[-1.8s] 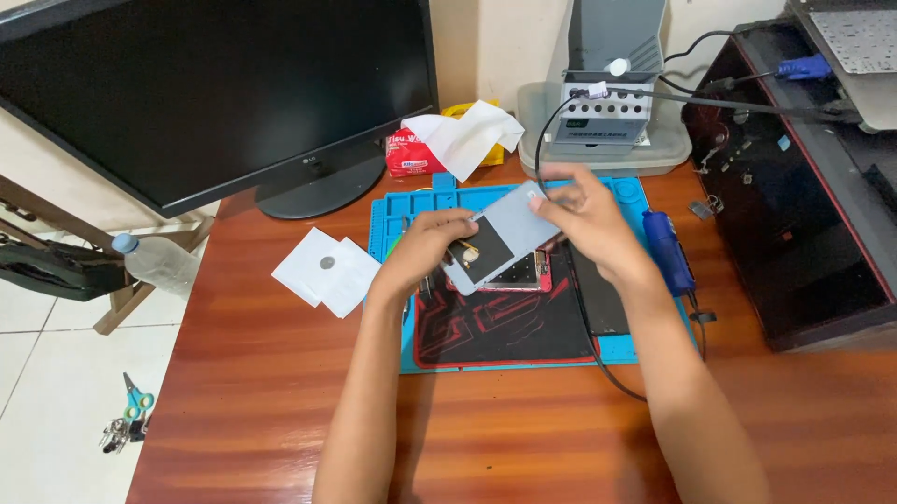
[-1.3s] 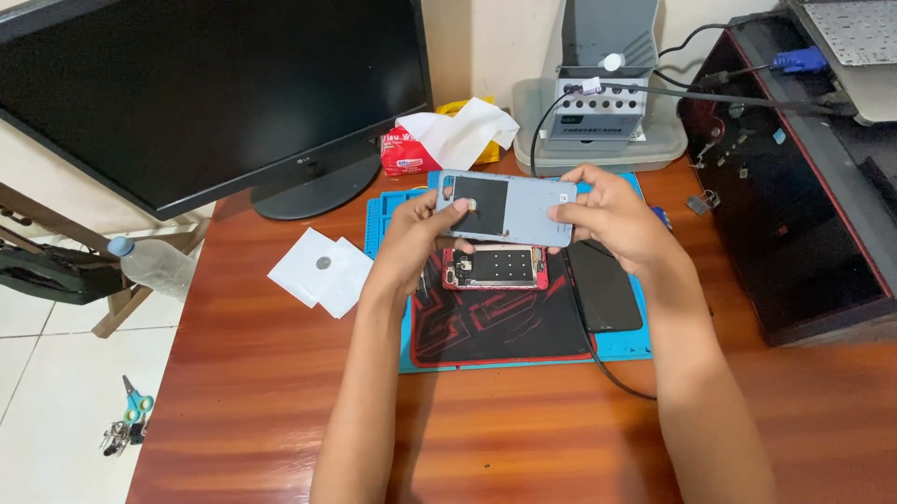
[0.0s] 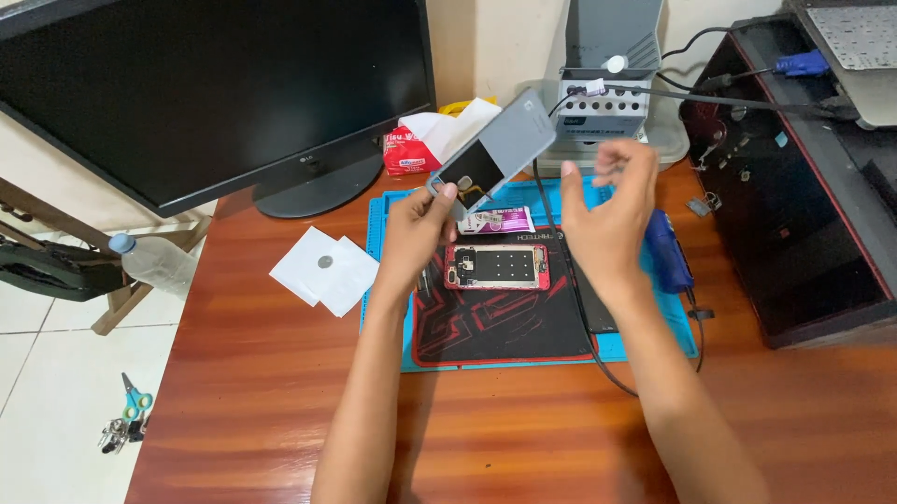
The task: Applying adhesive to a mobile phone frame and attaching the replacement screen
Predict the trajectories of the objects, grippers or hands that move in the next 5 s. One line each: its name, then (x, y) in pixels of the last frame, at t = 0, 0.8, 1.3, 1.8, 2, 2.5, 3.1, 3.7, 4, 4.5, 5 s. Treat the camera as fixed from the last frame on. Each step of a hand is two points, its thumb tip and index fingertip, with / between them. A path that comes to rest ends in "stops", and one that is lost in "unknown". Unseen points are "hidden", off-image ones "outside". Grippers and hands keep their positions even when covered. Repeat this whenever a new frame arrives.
red phone back cover with grey inside: (493, 155) (516, 157) (510, 157) (507, 165) (517, 166) (514, 168) (493, 199) (508, 236) stops
left hand: (450, 187)/(462, 209) (472, 190)/(477, 209) (469, 189)/(472, 212) (473, 197)/(467, 220) (476, 196)/(474, 211) (480, 207)/(474, 194) (456, 215)/(454, 206) (465, 239)/(466, 229) stops
right hand: (574, 165)/(605, 147) (520, 194)/(523, 193) (522, 187)/(508, 215) (508, 194)/(511, 196) (504, 200)/(508, 190) (504, 205)/(500, 191) (477, 249)/(476, 253) (481, 275)/(476, 278) (481, 278)/(475, 278) (483, 278)/(478, 284) (481, 275)/(467, 278)

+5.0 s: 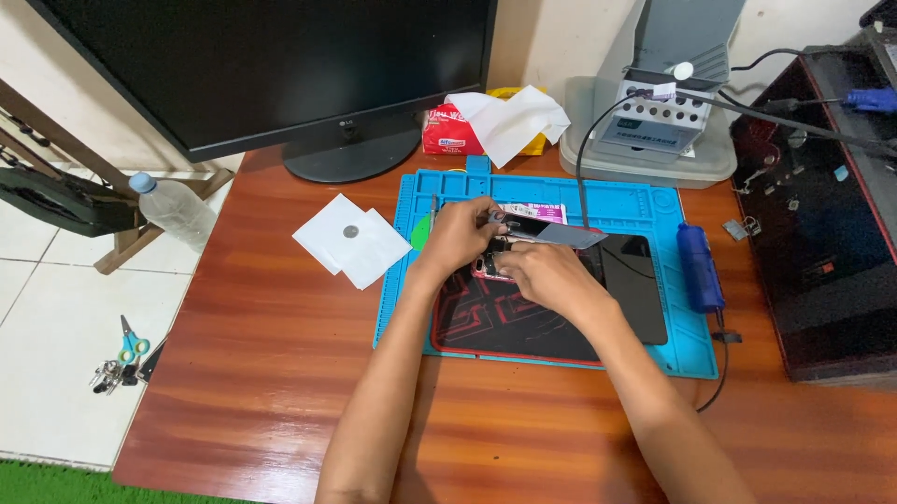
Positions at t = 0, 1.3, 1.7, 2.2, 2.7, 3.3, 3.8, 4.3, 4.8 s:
red phone back cover with grey inside: (547, 231) (549, 234) (548, 234) (547, 232) (547, 231) (531, 222) (534, 215) (542, 216) (535, 222)
left hand: (498, 230)/(501, 223) (501, 232)/(503, 224) (501, 233)/(501, 226) (501, 232)/(500, 226) (502, 231)/(502, 222) (497, 228)/(493, 221) (491, 219)/(478, 207) (501, 261)/(503, 242) (488, 263)/(496, 247)
right hand: (512, 268)/(496, 270) (504, 276)/(510, 284) (498, 279)/(504, 286) (517, 270)/(516, 282) (518, 269)/(520, 282) (536, 226)/(541, 210) (563, 216)/(554, 209) (562, 221)/(554, 213) (554, 226)/(549, 218)

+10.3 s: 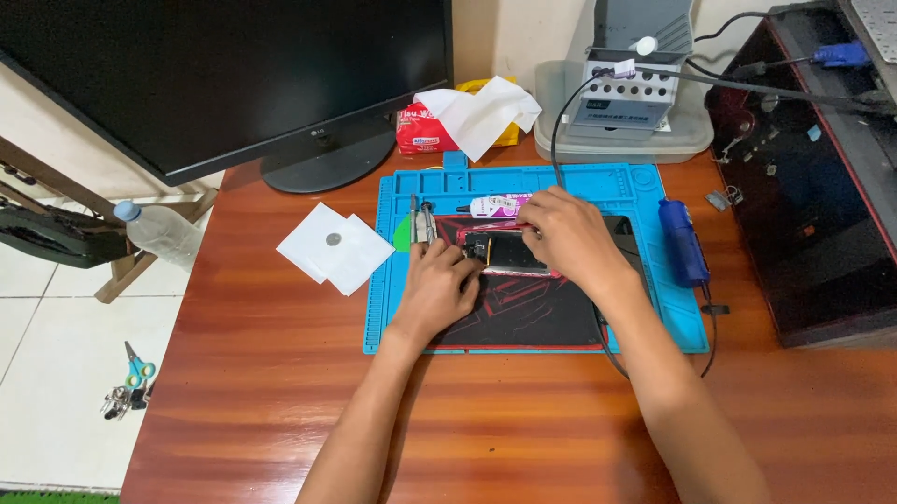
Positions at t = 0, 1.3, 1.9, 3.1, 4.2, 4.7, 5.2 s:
red phone back cover with grey inside: (509, 228) (510, 221) (510, 223) (510, 222) (508, 236) (505, 250) (507, 251)
left hand: (476, 278)/(474, 275) (457, 236)/(467, 230) (461, 238)/(470, 230) (461, 237)/(470, 228) (452, 240)/(467, 227) (427, 242)/(443, 230) (454, 244)/(464, 237)
right hand: (526, 227)/(519, 222) (494, 267)/(496, 271) (494, 266)/(493, 272) (495, 278)/(488, 275) (507, 270)/(505, 220) (505, 278)/(498, 233) (506, 280)/(501, 243)

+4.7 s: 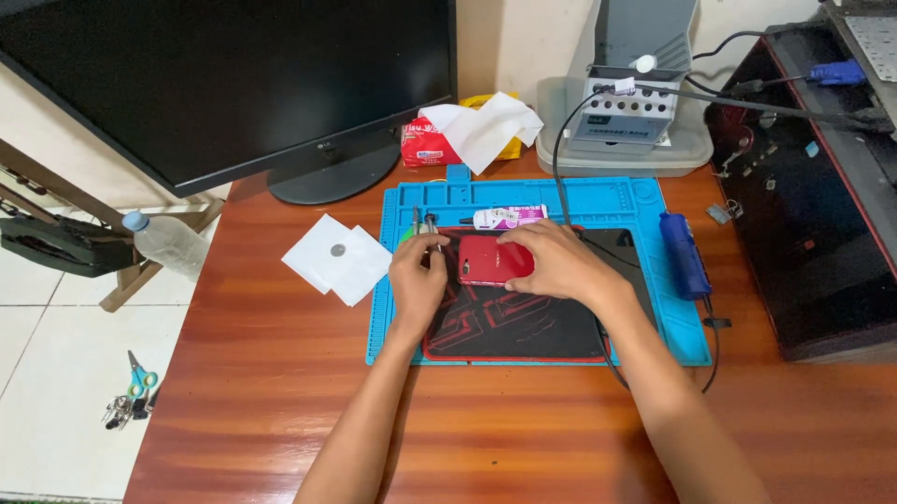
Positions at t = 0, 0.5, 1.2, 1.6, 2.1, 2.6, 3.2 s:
red phone back cover with grey inside: (507, 262) (510, 263) (510, 263) (511, 267) (508, 227) (513, 252) (509, 254)
red phone body with exposed internals: (506, 267) (509, 267) (510, 267) (515, 274) (531, 235) (533, 244) (526, 249)
left hand: (431, 253)/(447, 242) (457, 255)/(466, 249) (463, 262)/(468, 250) (465, 268)/(465, 240) (480, 213)/(473, 200) (494, 213)/(500, 198) (492, 217)/(492, 198)
right hand: (507, 289)/(501, 245) (509, 292)/(503, 255) (510, 292)/(505, 252) (509, 303)/(513, 243) (492, 250)/(512, 221) (514, 208)/(513, 212) (513, 214)/(519, 222)

